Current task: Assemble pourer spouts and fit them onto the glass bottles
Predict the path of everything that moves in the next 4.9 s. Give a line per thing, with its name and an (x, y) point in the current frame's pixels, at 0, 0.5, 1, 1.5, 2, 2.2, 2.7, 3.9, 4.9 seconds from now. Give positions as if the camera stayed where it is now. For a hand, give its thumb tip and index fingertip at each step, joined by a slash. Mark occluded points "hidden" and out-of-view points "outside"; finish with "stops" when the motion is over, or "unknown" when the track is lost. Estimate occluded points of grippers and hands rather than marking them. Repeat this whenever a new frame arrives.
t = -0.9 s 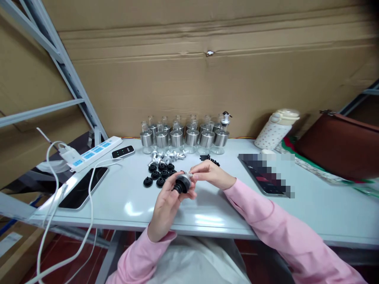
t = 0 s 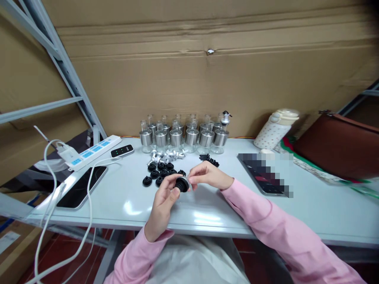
silver pourer spout with black stopper: (182, 184) (177, 180) (180, 182) (181, 185) (182, 187) (182, 188) (181, 190) (175, 180) (172, 182)
left hand: (179, 186)/(182, 178) (176, 182)/(175, 173) (179, 185)/(179, 172) (181, 190)/(183, 175) (180, 194)/(183, 180) (181, 195)/(183, 182) (179, 198)/(182, 186) (177, 187)/(176, 176) (176, 185)/(174, 174)
right hand: (188, 183)/(189, 185) (182, 186)/(181, 176) (180, 188)/(184, 184) (184, 189)/(184, 190) (187, 192)/(190, 191) (188, 193)/(191, 191) (187, 195)/(190, 194) (184, 185)/(177, 180) (214, 161)/(212, 163)

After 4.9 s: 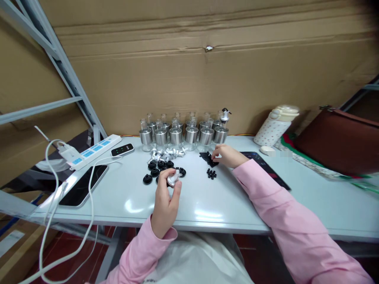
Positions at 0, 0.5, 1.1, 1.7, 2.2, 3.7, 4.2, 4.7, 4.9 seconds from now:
silver pourer spout with black stopper: (172, 179) (182, 185) (181, 184) (185, 182) (185, 184) (187, 193) (200, 135) (207, 127) (214, 124)
black spout lever: hidden (194, 185) (187, 182) (192, 179) (192, 181) (194, 188) (202, 134) (204, 141) (204, 145)
left hand: (176, 182)/(174, 172) (190, 188)/(187, 179) (186, 185)/(184, 179) (187, 186)/(188, 176) (188, 188)/(187, 179) (192, 197)/(182, 187) (181, 189)/(169, 175) (189, 191)/(180, 175) (189, 193)/(180, 176)
right hand: (214, 159)/(212, 160) (201, 182)/(199, 183) (192, 186)/(191, 177) (193, 177)/(187, 173) (192, 180)/(186, 174) (197, 187)/(191, 182) (205, 131)/(204, 130) (205, 121)/(207, 122) (212, 114)/(214, 116)

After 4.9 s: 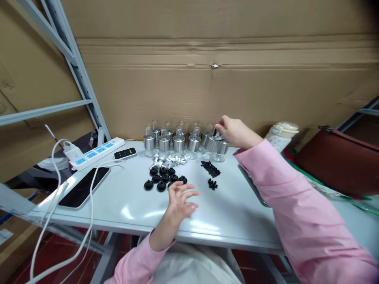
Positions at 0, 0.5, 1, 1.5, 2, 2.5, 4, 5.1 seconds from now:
silver pourer spout with black stopper: (218, 135) (213, 174) (201, 157) (203, 160) (212, 165) (211, 168) (218, 127) (214, 129)
black spout lever: (209, 155) (212, 170) (205, 152) (208, 154) hidden hidden (221, 121) (215, 124)
glass bottle with steel sleeve: (211, 145) (195, 191) (190, 193) (191, 195) (194, 196) (193, 198) (210, 144) (209, 146)
left hand: (192, 202)/(183, 184) (180, 187)/(194, 188) (180, 190)/(197, 193) (180, 191)/(194, 193) (184, 191)/(196, 192) (184, 192)/(194, 193) (190, 196)/(193, 194) (194, 201)/(194, 198)
right hand: (216, 125)/(218, 127) (209, 157)/(207, 165) (207, 140)/(203, 147) (205, 144)/(201, 153) (202, 147)/(210, 146) (200, 151)/(207, 149) (218, 127)/(220, 123) (213, 128)/(240, 111)

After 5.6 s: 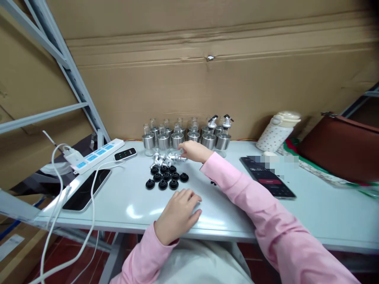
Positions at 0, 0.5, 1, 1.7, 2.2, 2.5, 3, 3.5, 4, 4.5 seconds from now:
silver pourer spout: hidden (179, 152) (181, 152) (184, 182) (187, 182) (188, 182) (190, 184) (191, 186) (194, 186) (199, 190)
tiny black spout cap: hidden hidden hidden hidden hidden hidden hidden (207, 173) (199, 170) (204, 177)
left hand: (198, 209)/(202, 204) (201, 210)/(204, 204) (194, 198)/(197, 184) (185, 191)/(189, 181) (191, 194)/(193, 183) (190, 194)/(192, 184) (189, 195)/(194, 186) (189, 196)/(195, 188) (192, 196)/(198, 189) (196, 198)/(203, 192)
right hand: (181, 157)/(177, 152) (177, 158)/(174, 151) (180, 157)/(184, 152) (196, 160)/(193, 159) (192, 157)/(190, 147) (190, 151)/(186, 146) (213, 171)/(211, 171) (208, 172)/(206, 174) (200, 173)/(200, 171) (206, 181)/(206, 175)

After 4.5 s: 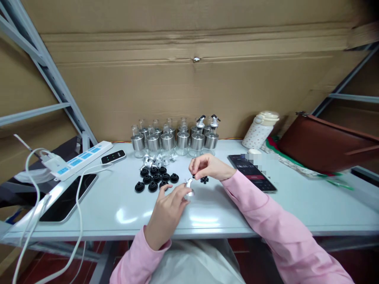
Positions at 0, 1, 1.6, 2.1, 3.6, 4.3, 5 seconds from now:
silver pourer spout: (189, 189) (191, 187) (191, 176) (187, 169) (186, 189) (184, 188) (174, 178)
round black stopper: (163, 185) (163, 185) (164, 186) (172, 183) (181, 197) (179, 194) (171, 182)
left hand: (186, 198)/(193, 191) (167, 188)/(167, 175) (165, 188)/(169, 184) (169, 189)/(174, 184) (179, 205)/(183, 180) (177, 197)/(183, 184) (167, 184)/(166, 178)
right hand: (195, 181)/(195, 174) (201, 189)/(193, 182) (199, 176)/(194, 171) (194, 167)/(191, 165) (196, 179)/(190, 180) (192, 181)/(188, 179) (178, 180)/(175, 175)

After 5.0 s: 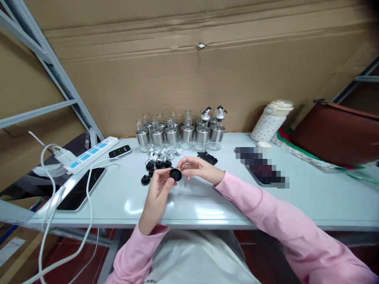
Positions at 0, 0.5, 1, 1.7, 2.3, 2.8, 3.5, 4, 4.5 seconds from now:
silver pourer spout: (178, 171) (179, 171) (178, 174) (175, 181) (169, 170) (172, 172) (173, 179) (184, 186) (179, 179)
round black stopper: (175, 175) (177, 175) (177, 177) (176, 185) (168, 175) (170, 178) (169, 182) (180, 191) (175, 186)
black spout lever: hidden hidden hidden hidden hidden hidden (202, 162) (188, 183) (188, 177)
left hand: (172, 177)/(171, 172) (175, 179)/(174, 173) (176, 182)/(174, 178) (175, 190)/(168, 186) (171, 178)/(171, 168) (175, 181)/(178, 177) (176, 182)/(174, 173) (186, 191)/(188, 184) (182, 187)/(179, 172)
right hand: (182, 173)/(179, 168) (179, 179)/(178, 171) (180, 184)/(178, 175) (180, 194)/(180, 182) (178, 181)/(171, 173) (217, 156)/(223, 158) (209, 161)/(210, 162) (191, 182)/(194, 178) (185, 173)/(185, 172)

